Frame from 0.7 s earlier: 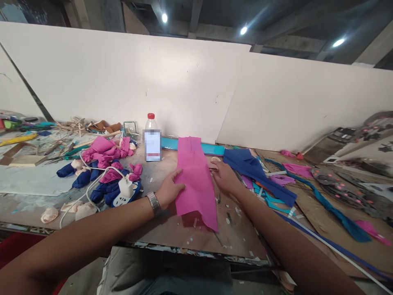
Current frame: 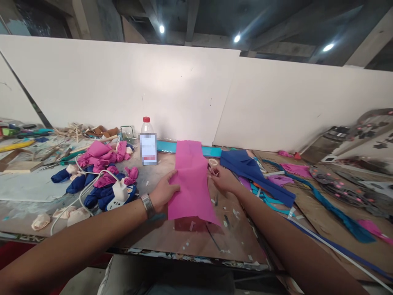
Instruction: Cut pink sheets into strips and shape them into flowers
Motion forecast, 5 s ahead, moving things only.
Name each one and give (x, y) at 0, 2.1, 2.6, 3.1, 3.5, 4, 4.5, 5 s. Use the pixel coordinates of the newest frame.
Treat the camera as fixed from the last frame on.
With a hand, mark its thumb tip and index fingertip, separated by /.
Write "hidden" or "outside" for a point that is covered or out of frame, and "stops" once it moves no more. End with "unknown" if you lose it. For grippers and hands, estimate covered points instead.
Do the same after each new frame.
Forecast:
pink sheet: (192, 182) (191, 179) (188, 177) (191, 177) (194, 175) (189, 172) stops
pink-handled snips: (211, 170) (195, 236) (198, 227) (200, 221) (201, 215) stops
left hand: (184, 189)/(182, 169) (182, 180)/(175, 158) (180, 179)/(174, 156) (183, 176)/(179, 162) (190, 187)/(185, 166) (185, 185)/(181, 161) stops
right hand: (211, 175)/(213, 174) (196, 232)/(193, 241) (197, 218)/(193, 226) (197, 208)/(194, 222) (197, 202)/(196, 215) (196, 205)/(197, 216) (196, 203)/(195, 217) (198, 200)/(198, 215)

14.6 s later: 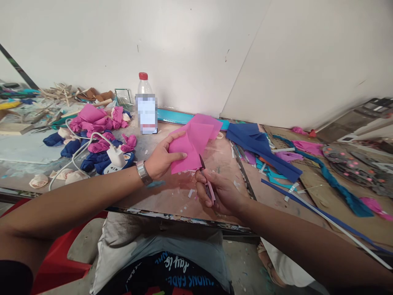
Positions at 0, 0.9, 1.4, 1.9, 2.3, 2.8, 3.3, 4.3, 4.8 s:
right hand: (203, 168)/(203, 181) (202, 168)/(202, 181) (204, 167)/(202, 181) (203, 168)/(199, 182) (206, 166)/(201, 181) (206, 166)/(204, 182) (205, 167)/(204, 183) (205, 167)/(204, 185) (205, 167)/(210, 197)

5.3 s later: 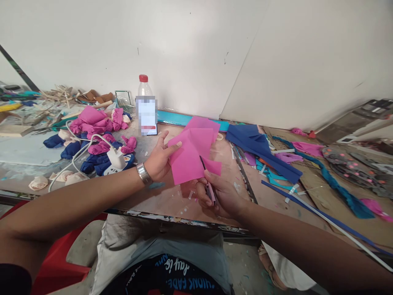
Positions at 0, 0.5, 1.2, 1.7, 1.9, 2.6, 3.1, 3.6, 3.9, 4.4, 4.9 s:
pink sheet: (193, 149) (191, 151) (191, 157) (194, 157) stops
pink-handled snips: (208, 181) (201, 190) (193, 194) (202, 186) (199, 188) (198, 193) (204, 189) stops
left hand: (184, 143)/(175, 131) (190, 151)/(179, 133) (188, 151)/(191, 139) (190, 155)/(189, 141) (190, 155)/(189, 137) (193, 159)/(190, 134) (193, 163)/(190, 134) stops
right hand: (204, 169)/(205, 190) (199, 184)/(197, 195) (188, 206)/(183, 196) (199, 188)/(198, 194) (196, 190)/(194, 194) (197, 187)/(191, 193) (200, 178)/(195, 196) stops

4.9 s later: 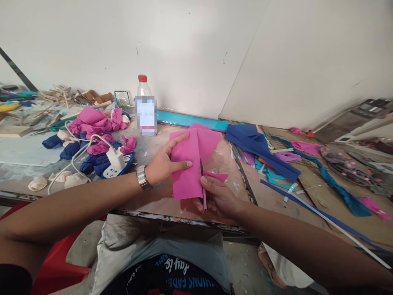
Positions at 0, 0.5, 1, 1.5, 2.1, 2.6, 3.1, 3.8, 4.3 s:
pink sheet: (194, 158) (194, 158) (194, 161) (195, 161) (194, 163) (192, 164) stops
pink-handled snips: (204, 188) (203, 187) (205, 185) (206, 186) (206, 185) (201, 170) (204, 167) (199, 182) (198, 177)
left hand: (193, 164)/(190, 134) (192, 162)/(189, 133) (193, 163)/(189, 134) (194, 166)/(190, 136) (191, 157)/(185, 131) (183, 140)/(175, 143) (191, 157)/(189, 144) (190, 155)/(190, 138) (189, 157)/(189, 141)
right hand: (200, 176)/(196, 195) (199, 176)/(195, 195) (202, 175)/(197, 186) (202, 175)/(200, 185) (203, 175)/(199, 185) (199, 178)/(193, 186) (203, 175)/(193, 183) (193, 183)/(190, 187) (191, 184)/(185, 181)

